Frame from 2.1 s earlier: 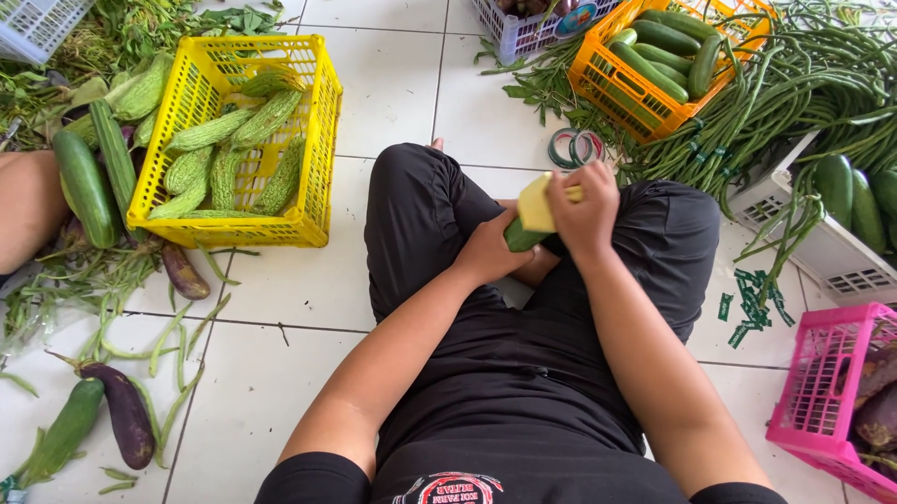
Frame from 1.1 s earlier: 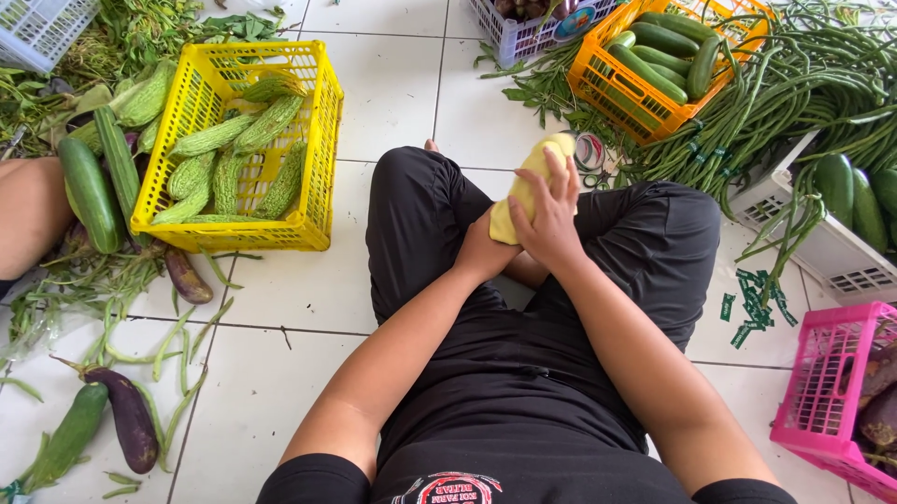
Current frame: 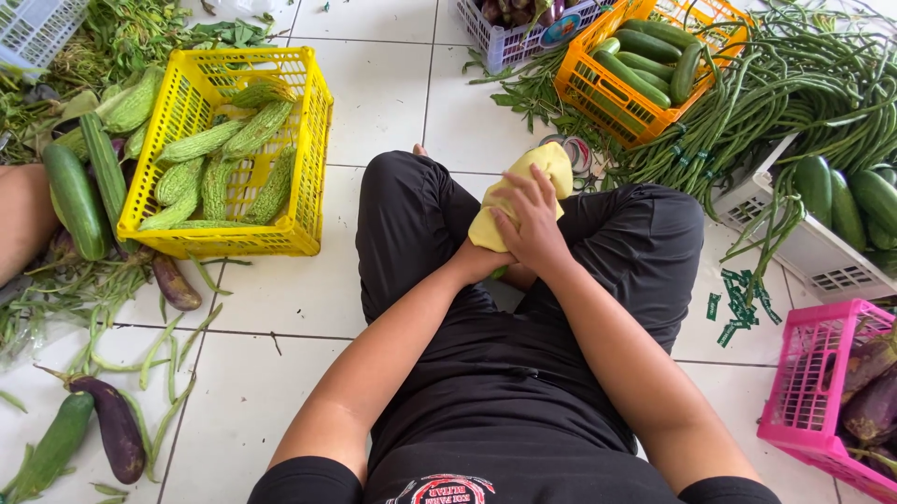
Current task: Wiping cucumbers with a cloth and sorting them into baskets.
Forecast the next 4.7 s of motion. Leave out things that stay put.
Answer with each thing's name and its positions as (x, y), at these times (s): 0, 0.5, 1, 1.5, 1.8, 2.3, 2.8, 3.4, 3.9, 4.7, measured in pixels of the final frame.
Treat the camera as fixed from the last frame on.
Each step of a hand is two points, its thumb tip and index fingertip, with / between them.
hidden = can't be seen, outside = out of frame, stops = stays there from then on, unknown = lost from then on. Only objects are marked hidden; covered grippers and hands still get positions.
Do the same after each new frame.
green cucumber: (509, 223) (500, 212) (527, 231) (525, 234) (524, 236) (521, 233) (498, 237) (497, 242) (510, 238) (532, 229)
yellow cloth: (526, 189) (528, 183) (559, 189) (530, 186) (541, 200) (537, 206) (532, 184) (541, 186) (526, 223) (564, 184)
left hand: (526, 244)/(517, 222) (527, 240)/(511, 197) (521, 266)/(520, 217) (511, 256)/(509, 232) (518, 263)/(522, 217) (518, 260)/(520, 224) (518, 245)/(511, 222) (520, 252)/(513, 220) (518, 245)/(508, 210) (530, 262)/(525, 222)
right hand: (492, 211)/(495, 192) (543, 180)/(546, 185) (567, 174)/(571, 185) (489, 217)/(488, 209) (556, 179)/(556, 191) (544, 187)/(549, 190) (498, 210)/(498, 186) (494, 210)/(498, 208) (441, 267)/(444, 245) (564, 165)/(572, 180)

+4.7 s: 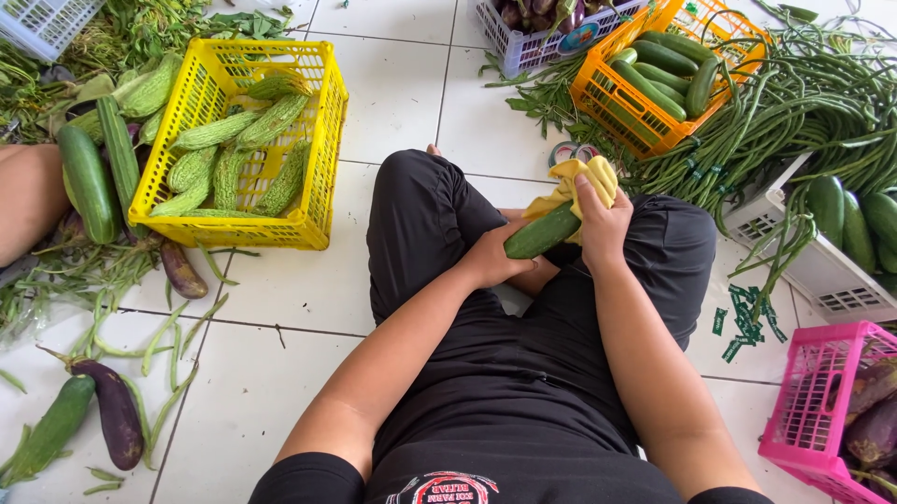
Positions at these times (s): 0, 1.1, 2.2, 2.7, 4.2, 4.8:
green cucumber: (542, 232) (530, 233) hidden (545, 236) (542, 255) (509, 242)
yellow cloth: (577, 189) (564, 188) (538, 204) (561, 203) (577, 230) (539, 184)
left hand: (540, 265)/(536, 225) (529, 262)/(526, 225) (528, 262)/(520, 224) (528, 265)/(528, 225) (531, 279)/(540, 256) (529, 255)/(520, 228)
right hand: (579, 170)/(585, 185) (562, 186)/(575, 179) (502, 223)/(509, 204) (584, 185)/(582, 186) (595, 185)/(606, 210) (510, 215)/(553, 167)

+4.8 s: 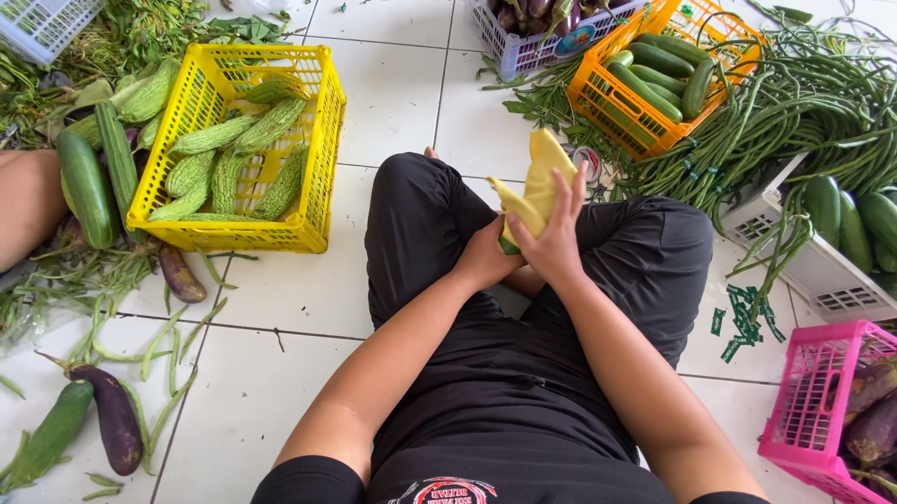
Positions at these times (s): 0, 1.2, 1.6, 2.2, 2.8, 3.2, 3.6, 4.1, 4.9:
green cucumber: (509, 242) (519, 206) (570, 212) (542, 227) (524, 247) (541, 248) (543, 246) (545, 243) (532, 241)
yellow cloth: (538, 185) (529, 185) (594, 166) (571, 182) (560, 214) (579, 230) (544, 198) (562, 217) (566, 221)
left hand: (529, 256)/(520, 229) (529, 226)/(514, 194) (544, 248)/(527, 206) (543, 260)/(532, 236) (543, 262)/(533, 235) (544, 269)/(538, 246) (538, 262)/(527, 237) (539, 272)/(536, 245) (534, 266)/(528, 237)
right hand: (509, 216)/(553, 167) (513, 218)/(533, 186) (602, 182)/(625, 165) (586, 196)/(566, 173) (578, 182)/(589, 168) (617, 171)/(612, 205) (505, 212)/(515, 182) (610, 178)/(598, 200) (589, 177)/(586, 180)

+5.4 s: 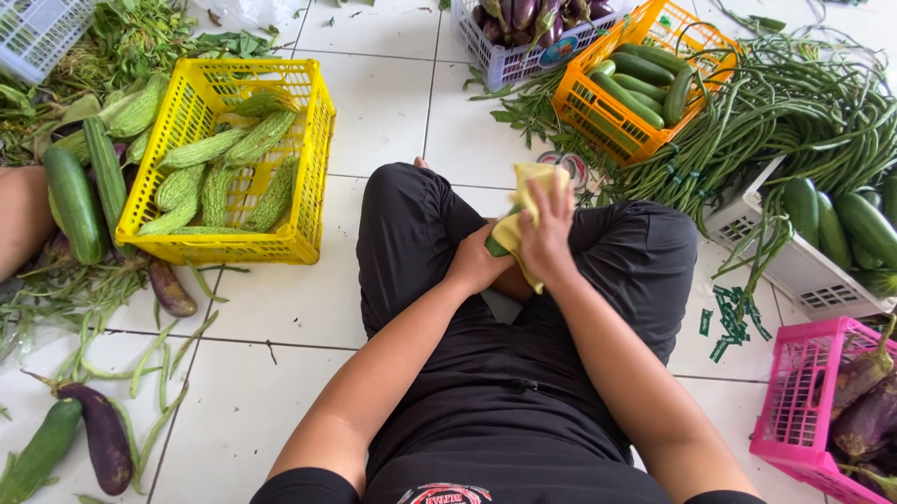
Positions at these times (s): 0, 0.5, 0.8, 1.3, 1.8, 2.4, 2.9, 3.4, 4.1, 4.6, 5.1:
green cucumber: (502, 239) (538, 250) (504, 245) (516, 242) (509, 246) (541, 249) (503, 257) hidden hidden (512, 271) (505, 243)
yellow cloth: (533, 207) (554, 225) (532, 215) (539, 208) (528, 214) (563, 229) (524, 239) (541, 225) (489, 171) (564, 248) (526, 195)
left hand: (516, 256)/(511, 233) (527, 276)/(524, 245) (525, 261)/(514, 233) (524, 263)/(513, 236) (516, 266)/(512, 239) (526, 281)/(524, 253) (516, 271)/(510, 250) (438, 291)/(432, 243) (511, 241)/(493, 225) (524, 291)/(523, 277) (529, 267)/(517, 238)
right hand: (525, 208)/(524, 179) (606, 175)/(592, 207) (526, 198)/(520, 189) (543, 193)/(537, 174) (537, 195)/(536, 183) (609, 181)/(599, 214) (520, 212)/(527, 206) (428, 311)/(420, 274) (543, 207)/(570, 170) (616, 186)/(600, 207) (533, 202)/(538, 163)

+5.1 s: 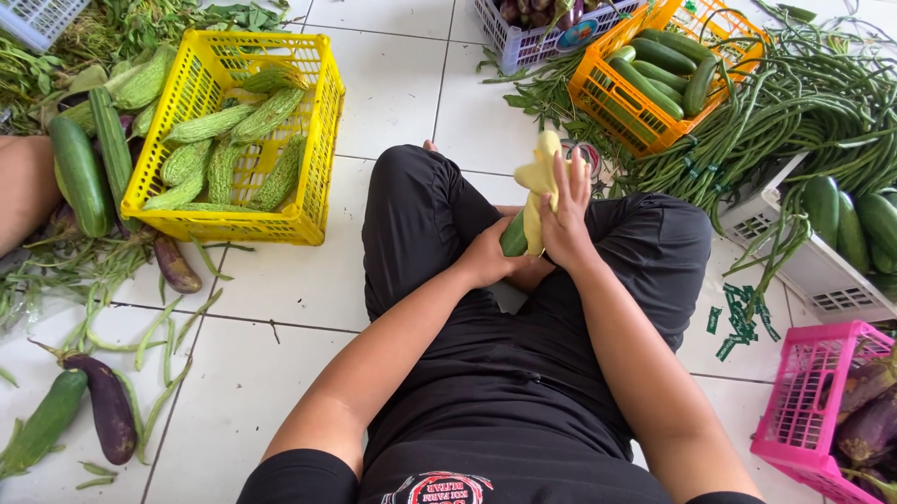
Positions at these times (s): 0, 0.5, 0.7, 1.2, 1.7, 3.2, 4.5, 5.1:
green cucumber: (516, 234) (536, 222) (546, 217) (563, 231) (540, 224) (556, 208) (536, 218) (534, 218)
yellow cloth: (540, 185) (521, 199) (532, 196) (602, 200) (567, 182) (454, 170) (576, 187) (604, 174)
left hand: (539, 259)/(528, 229) (535, 265)/(530, 235) (544, 265)/(542, 213) (546, 263)/(539, 214) (544, 259)/(536, 229) (532, 254)/(520, 231) (538, 250)/(526, 220) (538, 249)/(526, 218)
right hand: (546, 192)/(553, 152) (505, 223)/(521, 185) (551, 191)/(556, 186) (655, 179)/(641, 184) (614, 184)/(591, 161) (507, 174)/(496, 156) (606, 169)/(586, 165) (635, 175)/(597, 168)

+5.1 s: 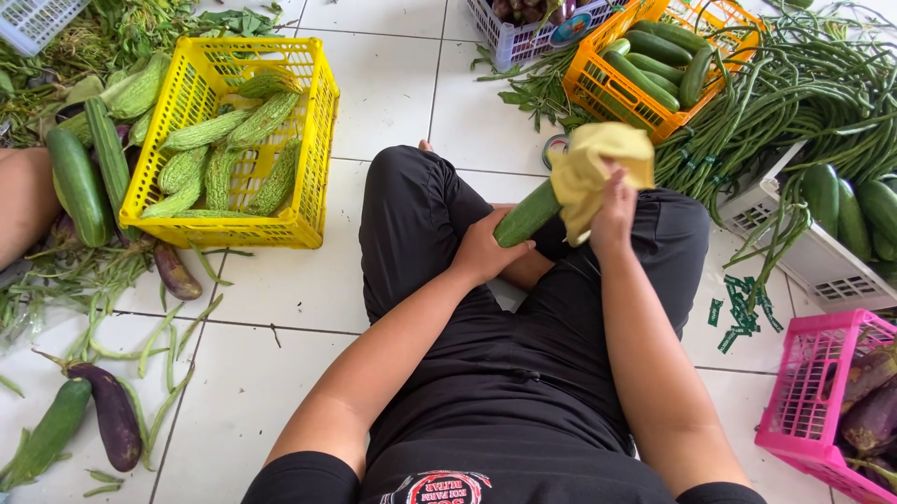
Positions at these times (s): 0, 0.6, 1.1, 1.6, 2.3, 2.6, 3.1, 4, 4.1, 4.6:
green cucumber: (528, 214) (549, 239) (517, 225) (526, 213) (521, 205) (536, 228) (501, 219) (542, 233) (540, 235) (507, 232)
yellow cloth: (598, 168) (563, 201) (539, 188) (548, 166) (560, 146) (557, 191) (550, 146) (552, 197) (556, 196) (555, 191)
left hand: (534, 245)/(521, 214) (532, 267)/(532, 253) (522, 249)/(517, 225) (522, 248)/(516, 219) (537, 235)/(522, 220) (537, 260)/(526, 220) (522, 236)/(513, 211) (542, 265)/(535, 233) (542, 267)/(537, 234) (525, 248)/(517, 222)
right hand: (629, 169)/(591, 163) (637, 170)/(618, 184) (535, 191)/(525, 178) (570, 172)/(574, 148) (560, 173)/(562, 138) (602, 172)/(592, 165) (523, 200)/(507, 177) (614, 176)/(610, 193) (610, 174)/(605, 197) (517, 205)/(511, 201)

